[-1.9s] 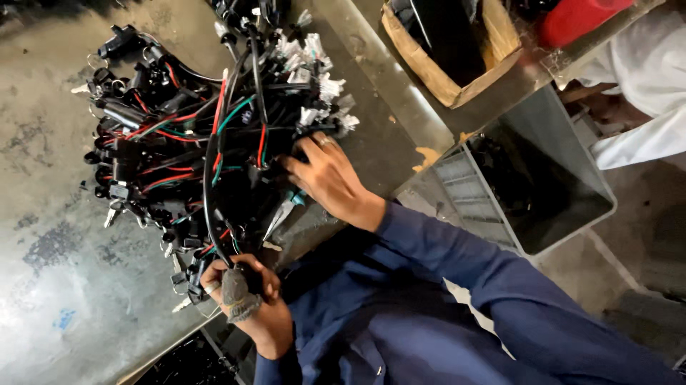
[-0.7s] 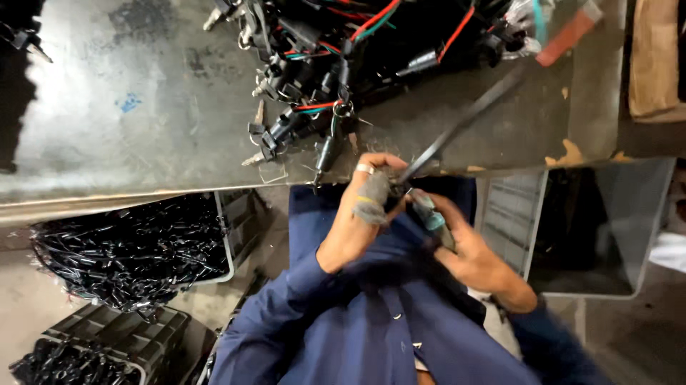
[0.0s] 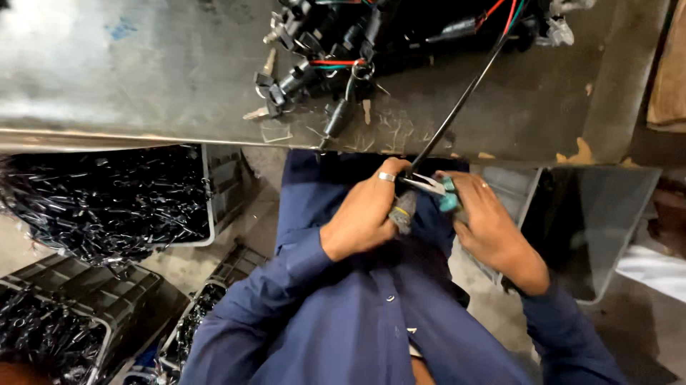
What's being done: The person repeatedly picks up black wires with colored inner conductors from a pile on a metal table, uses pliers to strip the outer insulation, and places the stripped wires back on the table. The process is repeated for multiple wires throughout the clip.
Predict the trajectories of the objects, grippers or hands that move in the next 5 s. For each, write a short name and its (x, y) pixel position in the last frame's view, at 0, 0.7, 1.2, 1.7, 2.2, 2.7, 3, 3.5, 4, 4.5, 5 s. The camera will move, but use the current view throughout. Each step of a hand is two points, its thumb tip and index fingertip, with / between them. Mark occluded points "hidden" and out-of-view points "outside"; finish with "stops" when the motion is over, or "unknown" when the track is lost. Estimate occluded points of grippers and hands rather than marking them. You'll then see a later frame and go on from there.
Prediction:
teal-handled needle-nose pliers: (448, 195) (431, 193) (418, 204) (423, 211) (415, 204) (407, 196) (457, 129) (464, 80) stops
black ignition switch cable with keys: (453, 113) (444, 120) (454, 141) (460, 141) (447, 122) (483, 115) outside outside stops
black ignition switch cable with keys: hidden hidden hidden hidden hidden outside outside outside (516, 172) (570, 197) (530, 181)
left hand: (407, 200)/(406, 165) (378, 198)/(379, 168) (368, 197)/(372, 168) (403, 221)/(415, 188) (368, 208)/(368, 145) (359, 193)/(370, 170) (91, 39)/(62, 24) (397, 37)/outside (439, 206)/(451, 189) (432, 234)/(451, 215) (411, 207)/(427, 200)
right hand: (460, 221)/(442, 174) (434, 205)/(432, 183) (416, 220)/(416, 195) (417, 209)/(414, 194) (419, 219)/(418, 194) (421, 220)/(425, 190) (468, 147)/(489, 110) (498, 127)/(509, 95) outside outside (590, 204)/(607, 195)

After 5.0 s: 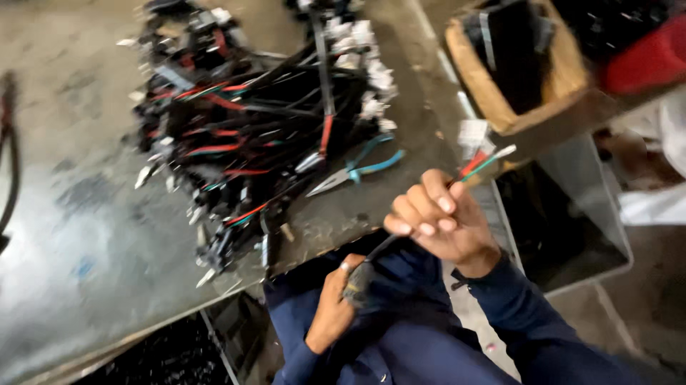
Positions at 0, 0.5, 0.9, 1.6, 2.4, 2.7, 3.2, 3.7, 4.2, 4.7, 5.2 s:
teal-handled needle-nose pliers: (353, 173) (353, 173) (353, 173) (353, 173) (353, 173) (353, 173) (405, 226) (394, 249) (382, 247) (384, 250) (371, 268)
black ignition switch cable with keys: (402, 230) (367, 227) (389, 226) (343, 208) (393, 216) (337, 203) (336, 230) (354, 240) (316, 216) (319, 215) (333, 222)
left hand: (360, 280)/(369, 269) (339, 283)/(344, 268) (349, 287)/(338, 261) (326, 258)/(329, 243) (343, 268)/(346, 251) (341, 270)/(312, 262) (328, 263)/(316, 259) (338, 262)/(342, 244) (339, 280)/(325, 251) (338, 278)/(324, 259) (325, 285)/(307, 259)
right hand: (421, 238)/(427, 227) (349, 265)/(345, 257) (349, 275)/(354, 263) (354, 275)/(342, 252) (351, 282)/(347, 273) (355, 202)/(360, 170) (384, 258)/(387, 229) (386, 259)/(367, 244) (390, 265)/(367, 237) (396, 262)/(369, 242) (369, 281)/(364, 262)

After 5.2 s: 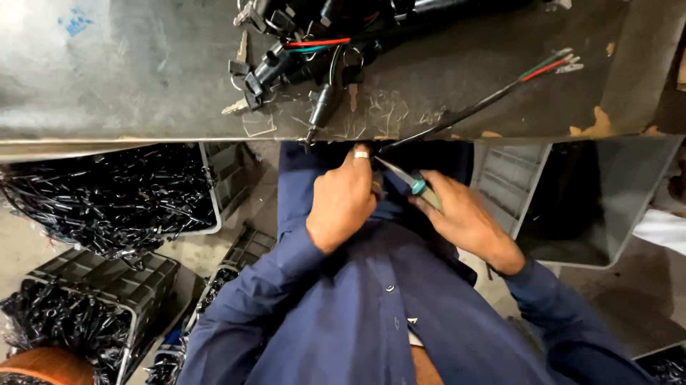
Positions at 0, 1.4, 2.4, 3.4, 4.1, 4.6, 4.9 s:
teal-handled needle-nose pliers: (417, 186) (447, 87) (532, 49) stops
black ignition switch cable with keys: (456, 118) hidden outside stops
black ignition switch cable with keys: outside outside (513, 165) (513, 169) (480, 93) (480, 118) (504, 131)
left hand: (369, 182)/(363, 145) (306, 91)/outside (463, 239)/(489, 210) (415, 211)/(420, 177) (409, 181)/(405, 145) (418, 184)/(423, 144) (440, 210)/(446, 181)
right hand: (415, 201)/(419, 178) (463, 120)/(465, 82) outside (440, 194)/(447, 182) (428, 185)/(432, 153) (414, 216)/(412, 178) (432, 211)/(428, 196)

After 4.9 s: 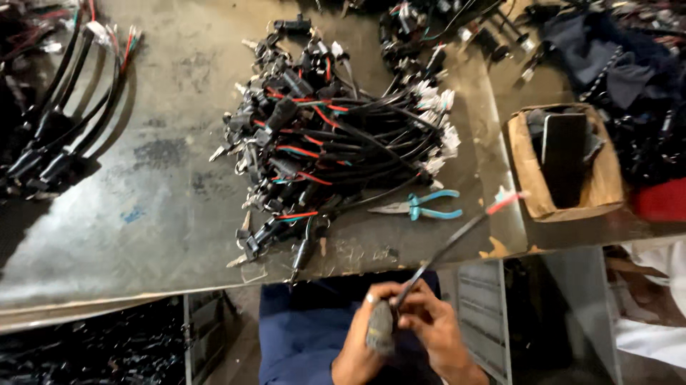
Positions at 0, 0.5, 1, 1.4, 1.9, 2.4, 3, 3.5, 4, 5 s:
teal-handled needle-nose pliers: (414, 206) (414, 206) (398, 323) (405, 318) (400, 289) (394, 292) (386, 295) (385, 309) (396, 306) (415, 299)
black ignition switch cable with keys: (441, 252) (397, 204) (398, 223) (442, 280) (383, 218) (376, 226) (388, 230) (383, 235) (389, 236) (163, 283)
left hand: (402, 317)/(400, 292) (366, 277)/(364, 266) (346, 270)/(362, 268) (374, 317)/(380, 303) (363, 303)/(356, 274) (361, 298)/(354, 286) (340, 297)/(335, 272) (343, 308)/(335, 278) (371, 319)/(369, 290) (213, 311)/(203, 298)
right hand: (396, 319)/(391, 307) (420, 227)/(435, 203) (395, 350)/(394, 304) (406, 317)/(393, 297) (418, 311)/(397, 275) (414, 304)/(395, 277) (393, 306)/(388, 286) (384, 322)/(379, 297) (389, 316)/(381, 296) (401, 299)/(402, 279)

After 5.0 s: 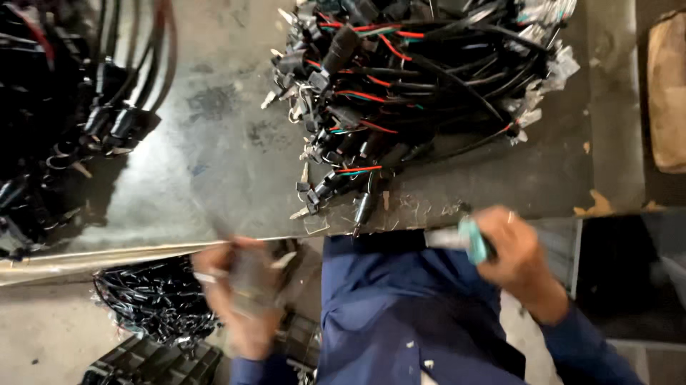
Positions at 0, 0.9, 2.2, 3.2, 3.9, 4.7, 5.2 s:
teal-handled needle-nose pliers: (474, 240) (439, 164) stops
black ignition switch cable with keys: (218, 222) (193, 95) stops
black ignition switch cable with keys: hidden (491, 87) (513, 230) (528, 241) (531, 236) (479, 174) (495, 196)
left hand: (265, 250)/(254, 237) (433, 175)/(452, 160) (440, 283)/(446, 268) (428, 266)/(434, 237) (450, 271)/(455, 247) (428, 240)/(429, 221) (446, 245)/(446, 224)
right hand: (459, 241)/(461, 219) (550, 182)/(492, 154) (655, 207)/(583, 202) (467, 264)/(463, 253) (463, 257)/(475, 228) (462, 254)/(450, 227) (443, 265)/(438, 238)

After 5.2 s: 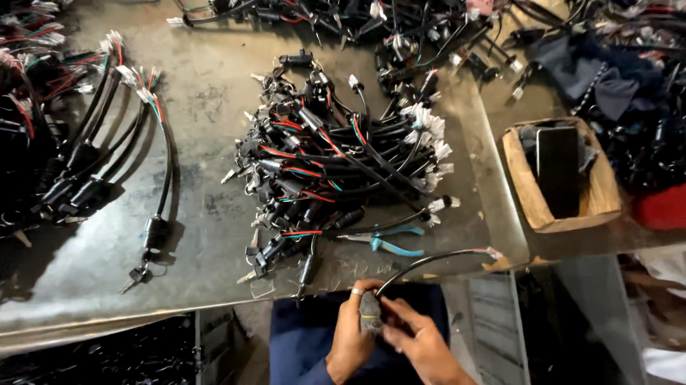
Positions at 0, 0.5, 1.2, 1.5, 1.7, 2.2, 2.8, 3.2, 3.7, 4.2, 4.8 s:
teal-handled needle-nose pliers: (376, 240) (376, 240) (376, 240) (403, 254) (419, 302) (410, 309) (400, 301) (400, 305) (396, 305) (386, 312) (396, 314)
black ignition switch cable with keys: (420, 261) (445, 282) (382, 210) (388, 232) (384, 237) (403, 277) (415, 285) (381, 238) (383, 245) (394, 257) (399, 256)
left hand: (385, 306)/(383, 286) (410, 318)/(405, 296) (359, 285)/(352, 273) (350, 278)/(353, 271) (350, 273)/(355, 266) (353, 293)/(371, 283) (379, 318)/(371, 286) (366, 321)/(360, 287) (369, 310)/(362, 299) (347, 316)/(341, 291) (371, 329)/(377, 299)
right hand: (386, 329)/(381, 303) (411, 323)/(407, 311) (394, 247)/(407, 214) (404, 272)/(418, 248) (410, 328)/(407, 296) (412, 327)/(396, 297) (407, 311)/(391, 285) (422, 315)/(396, 284) (413, 319)/(399, 295) (395, 321)/(392, 304) (387, 319)/(379, 309)

